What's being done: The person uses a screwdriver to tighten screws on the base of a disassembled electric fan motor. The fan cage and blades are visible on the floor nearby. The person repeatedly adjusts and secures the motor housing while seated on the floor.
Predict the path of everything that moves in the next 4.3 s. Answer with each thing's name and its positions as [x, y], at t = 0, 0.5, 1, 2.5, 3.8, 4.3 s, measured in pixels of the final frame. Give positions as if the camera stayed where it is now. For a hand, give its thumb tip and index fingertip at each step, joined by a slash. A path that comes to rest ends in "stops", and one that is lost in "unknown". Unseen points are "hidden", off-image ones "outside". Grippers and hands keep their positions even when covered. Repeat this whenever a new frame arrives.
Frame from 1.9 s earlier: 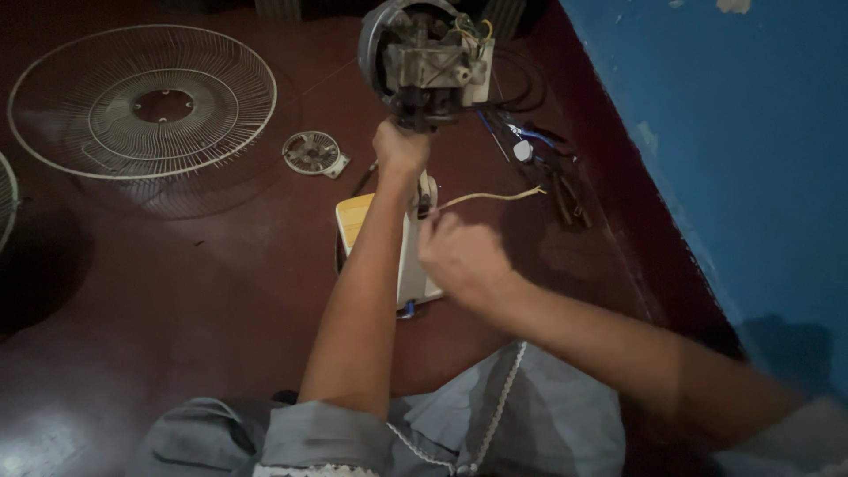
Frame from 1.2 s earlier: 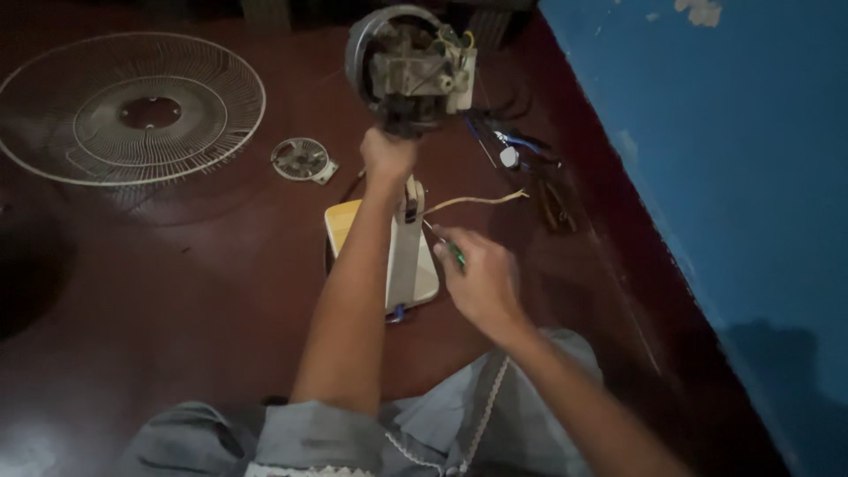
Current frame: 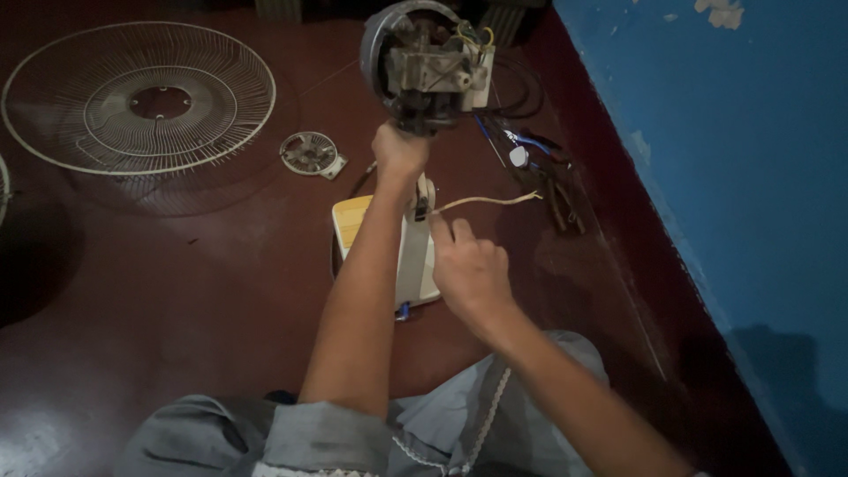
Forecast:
green-handled screwdriver: [436, 219] [451, 239] [467, 246] [448, 236] [439, 222] [429, 221]
right hand: [446, 243]/[435, 212] [452, 230]/[440, 223] [457, 249]/[458, 230] [448, 223]/[441, 218] [441, 238]/[438, 218] [441, 240]/[437, 220]

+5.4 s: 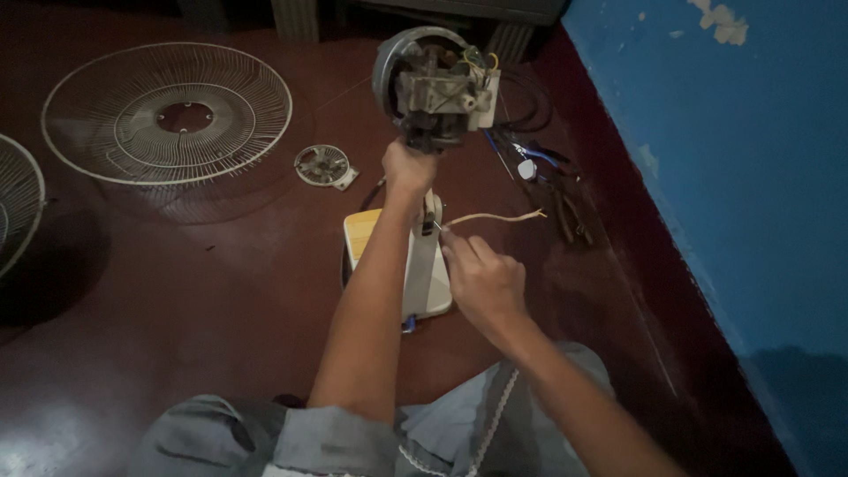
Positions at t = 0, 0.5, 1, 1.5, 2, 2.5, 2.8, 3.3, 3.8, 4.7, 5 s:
green-handled screwdriver: [445, 235] [446, 234] [439, 234] [454, 256] [449, 237] [449, 237] [444, 234] [453, 231] [470, 251] [449, 236] [432, 234]
right hand: [445, 250]/[443, 231] [449, 251]/[446, 231] [454, 251]/[450, 230] [459, 238]/[449, 233] [449, 251]/[449, 233] [450, 250]/[450, 232] [455, 260]/[451, 231] [453, 228]/[448, 227] [465, 247]/[459, 239] [452, 255]/[452, 238] [439, 253]/[442, 243]

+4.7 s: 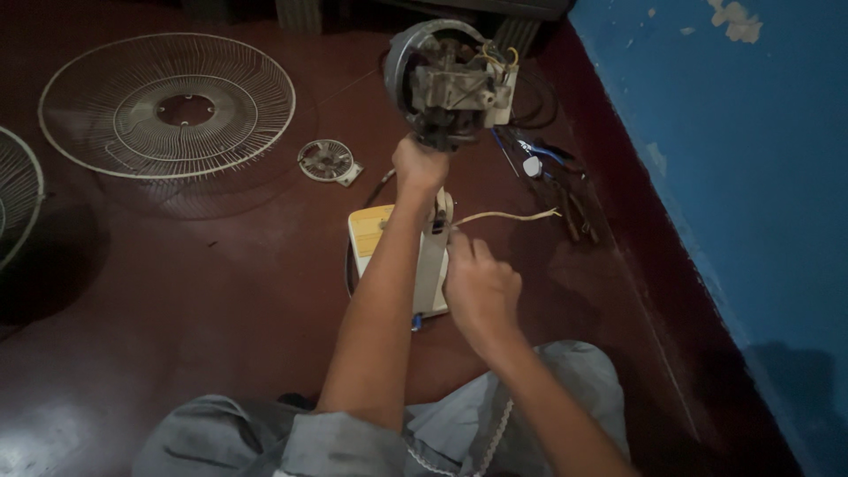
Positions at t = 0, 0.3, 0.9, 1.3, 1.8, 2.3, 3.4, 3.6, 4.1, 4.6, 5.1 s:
green-handled screwdriver: [454, 233] [436, 231] [448, 248] [468, 246] [451, 236] [440, 230] [448, 219] [453, 217] [474, 247] [454, 232] [450, 228]
right hand: [457, 253]/[457, 236] [443, 250]/[447, 240] [457, 239]/[454, 237] [462, 251]/[462, 240] [452, 247]/[450, 234] [443, 253]/[448, 238] [448, 227]/[452, 216] [445, 220]/[449, 217] [464, 249]/[470, 228] [453, 246]/[455, 225] [461, 251]/[455, 228]

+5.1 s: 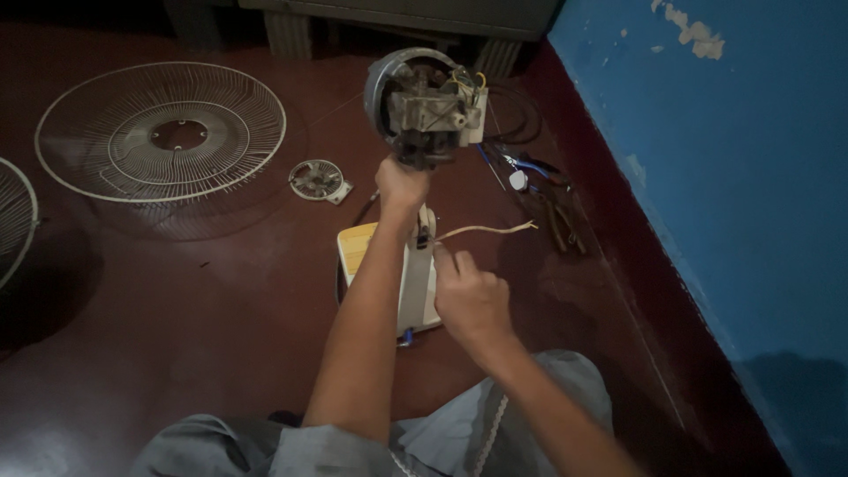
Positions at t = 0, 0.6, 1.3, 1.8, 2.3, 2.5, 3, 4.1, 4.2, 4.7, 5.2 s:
green-handled screwdriver: [436, 245] [441, 245] [443, 248] [438, 242] [433, 243] [437, 244] [441, 266] [440, 250] [440, 248] [433, 246] [452, 264]
right hand: [448, 268]/[441, 245] [445, 244]/[437, 244] [451, 265]/[447, 245] [442, 257]/[441, 242] [453, 254]/[448, 232] [457, 258]/[454, 235] [445, 257]/[429, 257] [441, 263]/[444, 249] [442, 261]/[446, 250] [447, 263]/[445, 238] [453, 254]/[436, 256]

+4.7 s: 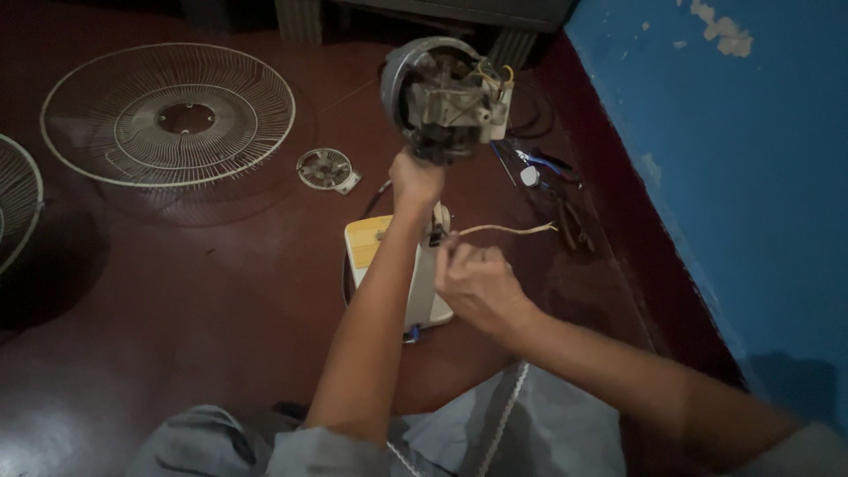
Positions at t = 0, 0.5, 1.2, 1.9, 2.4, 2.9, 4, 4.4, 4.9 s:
green-handled screwdriver: [448, 242] [464, 260] [455, 238] [451, 243] [453, 245] hidden [456, 241] stops
right hand: [461, 260]/[460, 234] [466, 250]/[448, 251] [473, 263]/[458, 239] [451, 263]/[454, 243] [459, 267]/[455, 246] [464, 252]/[466, 250] [459, 259]/[460, 243] stops

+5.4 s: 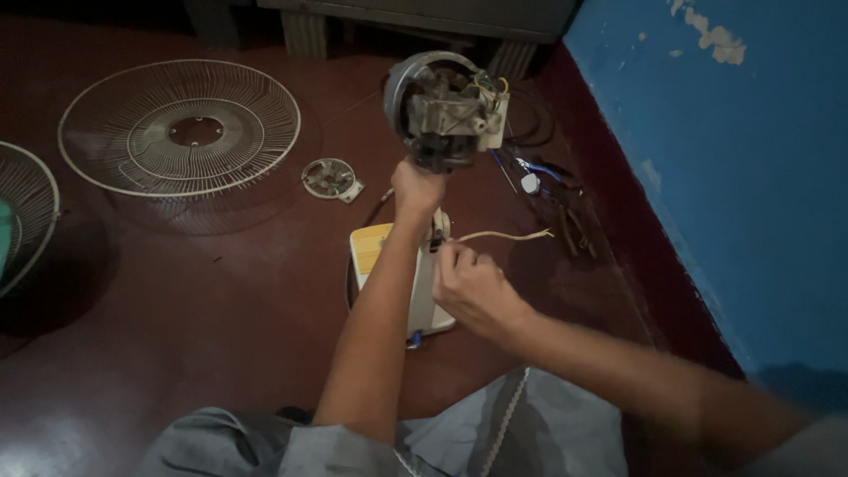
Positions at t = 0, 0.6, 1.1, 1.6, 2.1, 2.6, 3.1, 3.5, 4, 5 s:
green-handled screwdriver: [447, 246] [465, 270] [469, 252] [455, 252] [448, 251] [453, 251] [477, 267] [453, 252] [439, 255] [447, 251]
right hand: [459, 268]/[461, 246] [458, 258]/[447, 255] [474, 274]/[474, 253] [457, 271]/[460, 254] [459, 269]/[453, 242] [456, 249]/[447, 255] [474, 272]/[474, 252] [454, 270]/[457, 254] [461, 273]/[450, 244] [464, 261]/[463, 246]

